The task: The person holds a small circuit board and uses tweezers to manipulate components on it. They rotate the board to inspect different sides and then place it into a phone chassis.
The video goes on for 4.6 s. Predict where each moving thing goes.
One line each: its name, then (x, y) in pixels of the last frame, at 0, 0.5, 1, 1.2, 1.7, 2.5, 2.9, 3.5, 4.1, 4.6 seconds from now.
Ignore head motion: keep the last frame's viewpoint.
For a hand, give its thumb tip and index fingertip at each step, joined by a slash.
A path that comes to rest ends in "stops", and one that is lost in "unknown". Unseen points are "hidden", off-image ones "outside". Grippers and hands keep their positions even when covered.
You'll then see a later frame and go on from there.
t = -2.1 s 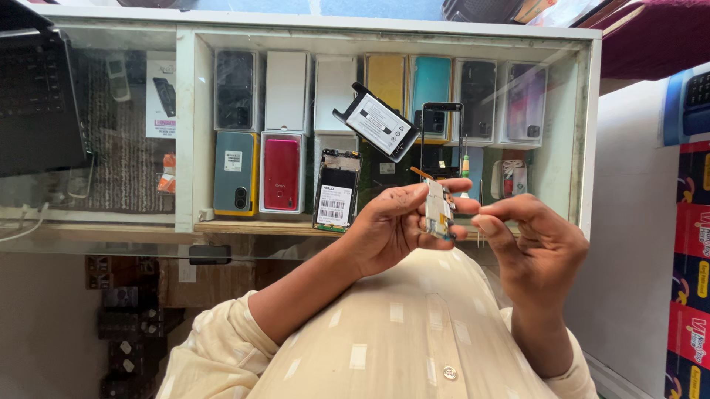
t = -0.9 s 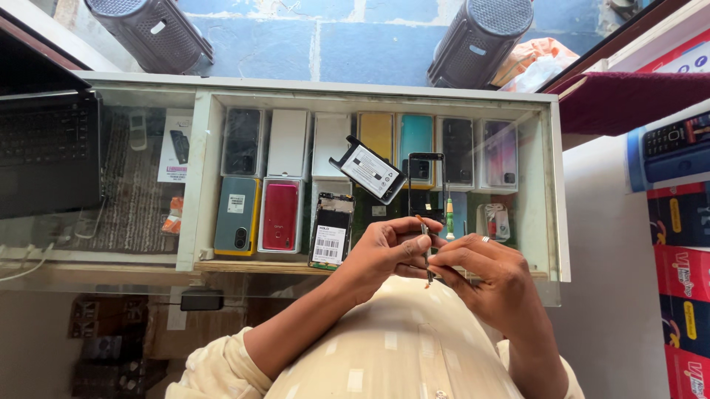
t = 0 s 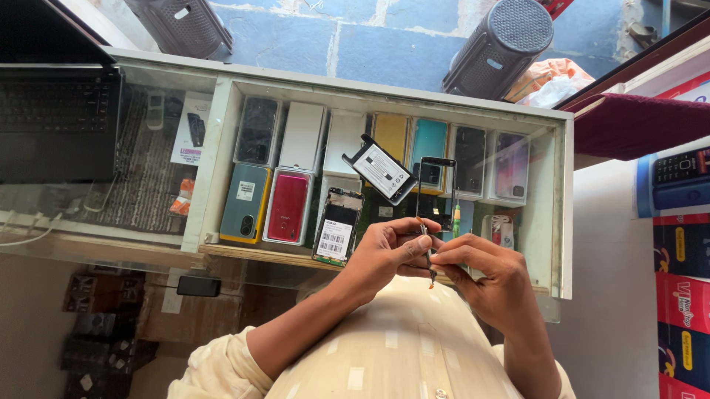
small phone circuit board: (428, 250) (429, 255) (425, 250) (428, 254) (433, 242) (446, 262) (447, 261) (450, 260) (446, 254) (440, 255)
left hand: (428, 238)/(437, 230) (428, 242)/(436, 235) (424, 237)/(434, 225) (427, 241)/(438, 226) (426, 245)/(441, 212) (426, 247)/(458, 228) (428, 245)/(451, 225) (428, 247)/(449, 225) (425, 241)/(442, 232) (439, 261)/(452, 246)
right hand: (438, 266)/(437, 256) (436, 270)/(435, 261) (432, 267)/(438, 265) (433, 263)/(441, 259) (459, 253)/(476, 265) (466, 262)/(472, 244) (472, 258)/(470, 242) (478, 257)/(473, 239) (465, 254)/(468, 239) (460, 258)/(470, 246)

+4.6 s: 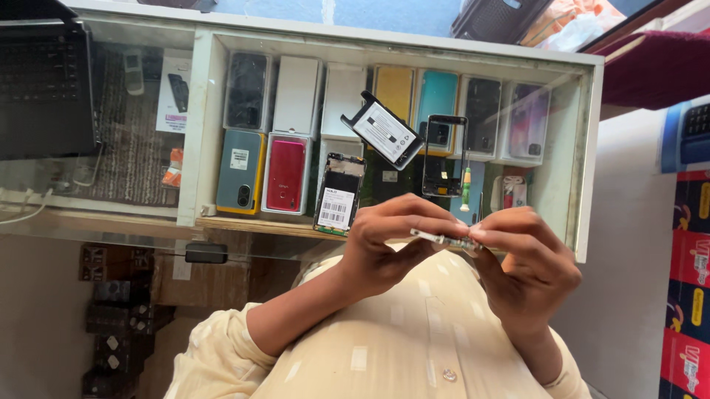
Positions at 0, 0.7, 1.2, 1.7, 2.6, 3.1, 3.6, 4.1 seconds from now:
small phone circuit board: (446, 239) (487, 230) (480, 225) (463, 231) (438, 219) (430, 220) stops
left hand: (444, 245)/(460, 231) (433, 244)/(449, 237) (438, 239)/(444, 234) (429, 222)/(436, 236) (442, 248)/(446, 242) (442, 239)/(449, 235) (442, 240)/(450, 234) (443, 246)/(444, 237)
right hand: (468, 242)/(480, 230) (486, 236)/(491, 244) (472, 239)/(478, 240) (467, 232)/(472, 224) (504, 233)/(525, 203) (471, 237)/(475, 228) (470, 235)/(470, 225) (462, 238)/(467, 230)

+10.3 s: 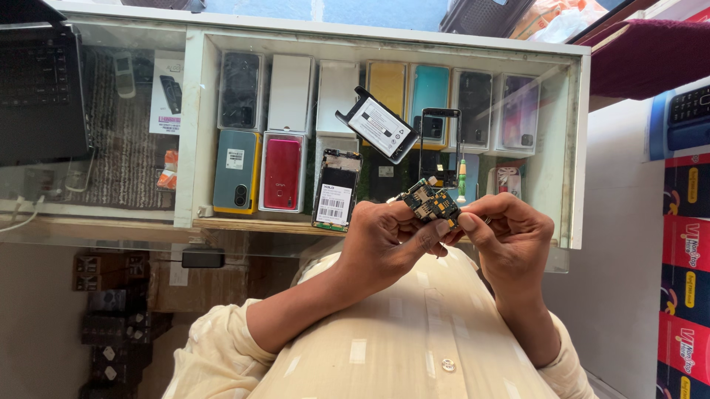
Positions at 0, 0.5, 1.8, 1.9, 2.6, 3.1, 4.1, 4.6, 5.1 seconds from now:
right hand: (466, 216)/(467, 214) (467, 214)/(466, 211) (471, 216)/(469, 212) (467, 218)/(468, 212) (465, 218)/(468, 211) (467, 215)/(469, 211) (467, 224)/(474, 220) (457, 226)/(465, 220) (483, 215)/(473, 214)

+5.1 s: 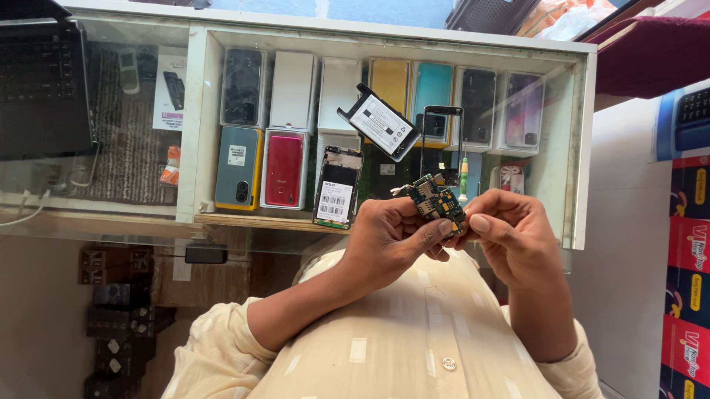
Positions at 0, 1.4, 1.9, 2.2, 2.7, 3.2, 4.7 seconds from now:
left hand: (446, 226)/(453, 221) (444, 219)/(443, 215) (444, 221)/(446, 212) (441, 218)/(436, 204) (438, 221)/(434, 189) (440, 226)/(434, 198) (433, 219)/(435, 210)
right hand: (483, 216)/(473, 215) (459, 217)/(458, 214) (462, 218)/(458, 214) (459, 217)/(456, 213) (450, 221)/(450, 219) (453, 226)/(453, 221) (453, 223)/(444, 220)

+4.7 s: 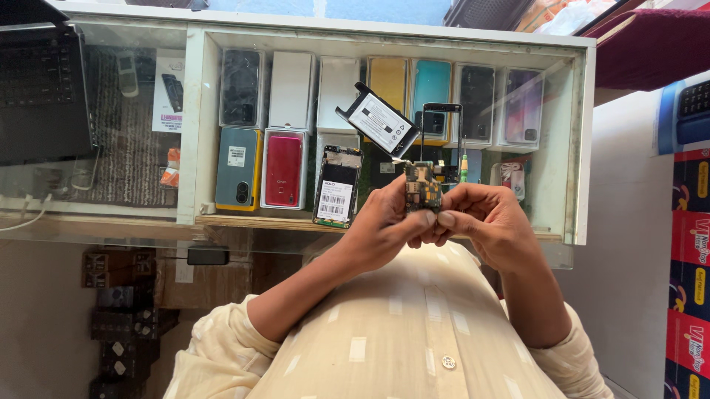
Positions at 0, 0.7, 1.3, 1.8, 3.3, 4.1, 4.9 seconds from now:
small phone circuit board: (423, 188) (430, 192) (440, 205) (437, 204) (448, 201) (440, 193) (460, 208)
left hand: (430, 212)/(431, 203) (427, 195)/(431, 194) (422, 190)/(425, 188) (406, 182)/(409, 190) (412, 190)/(392, 195) (424, 195)/(427, 192) (445, 210)/(447, 211)
right hand: (449, 216)/(442, 214) (447, 212)/(444, 211) (453, 215)/(457, 209) (445, 215)/(456, 213) (460, 207)/(461, 204) (478, 185)/(476, 188) (483, 203)/(479, 210)

